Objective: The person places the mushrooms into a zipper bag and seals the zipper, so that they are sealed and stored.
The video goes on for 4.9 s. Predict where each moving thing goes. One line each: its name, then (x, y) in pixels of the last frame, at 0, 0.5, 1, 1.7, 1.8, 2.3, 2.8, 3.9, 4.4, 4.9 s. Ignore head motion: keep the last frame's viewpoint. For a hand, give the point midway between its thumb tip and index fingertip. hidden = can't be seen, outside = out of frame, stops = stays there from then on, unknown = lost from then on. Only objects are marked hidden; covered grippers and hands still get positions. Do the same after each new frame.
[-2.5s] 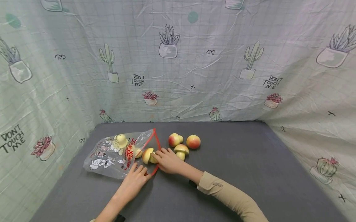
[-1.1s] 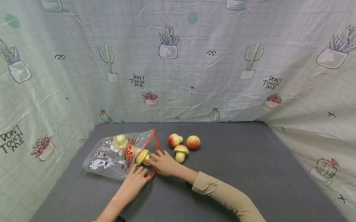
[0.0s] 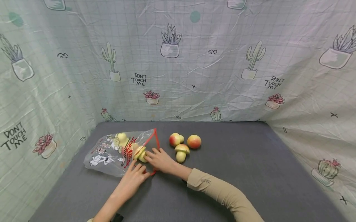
yellow and red toy mushroom: (141, 154) (139, 153) (138, 153) (135, 151) stops
right hand: (147, 164) (146, 161) (147, 160) (144, 162) (144, 160) (144, 161) (147, 163) (158, 161) (164, 159) (172, 155)

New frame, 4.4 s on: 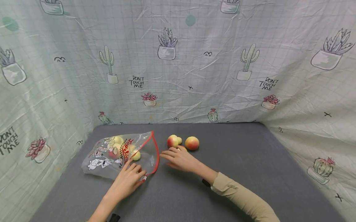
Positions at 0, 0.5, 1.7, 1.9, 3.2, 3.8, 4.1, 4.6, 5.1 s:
right hand: (162, 161) (170, 157) (193, 142) (193, 141) (192, 145) (191, 147) (192, 148) stops

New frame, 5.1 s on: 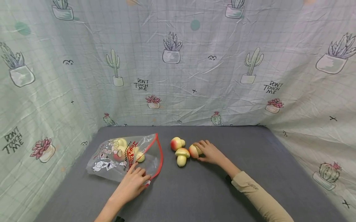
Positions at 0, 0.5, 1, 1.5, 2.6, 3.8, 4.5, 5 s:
yellow and red toy mushroom: (196, 150) (197, 152) (197, 151) (198, 152) (195, 150) (176, 156) (164, 159) (158, 159)
right hand: (194, 152) (198, 152) (198, 152) (199, 152) (195, 152) (176, 157) (165, 160) (159, 160)

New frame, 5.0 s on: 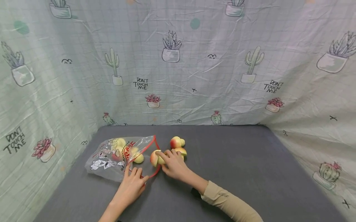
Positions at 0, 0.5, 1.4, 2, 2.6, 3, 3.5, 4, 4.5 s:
yellow and red toy mushroom: (157, 158) (154, 160) (149, 160) (147, 164) (143, 163) (141, 160) (139, 158) (138, 156) (138, 155)
right hand: (158, 159) (154, 160) (149, 161) (152, 172) (147, 171) (145, 168) (143, 166) (142, 167) (140, 165)

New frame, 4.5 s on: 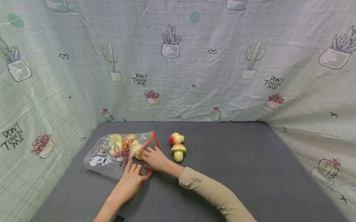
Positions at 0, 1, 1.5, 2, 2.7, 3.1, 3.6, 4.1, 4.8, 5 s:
right hand: (140, 161) (137, 161) (137, 161) (142, 161) (150, 161) (158, 159) (167, 154) (170, 153) stops

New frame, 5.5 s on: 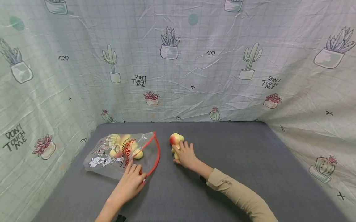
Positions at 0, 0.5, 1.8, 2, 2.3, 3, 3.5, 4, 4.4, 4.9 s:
yellow and red toy mushroom: (176, 152) (176, 152) (180, 154) (180, 154) (180, 154) (178, 154) (173, 155) (165, 156) (159, 159) (152, 156)
right hand: (172, 154) (172, 156) (180, 155) (180, 155) (180, 153) (179, 154) (173, 155) (165, 156) (159, 159) (153, 156)

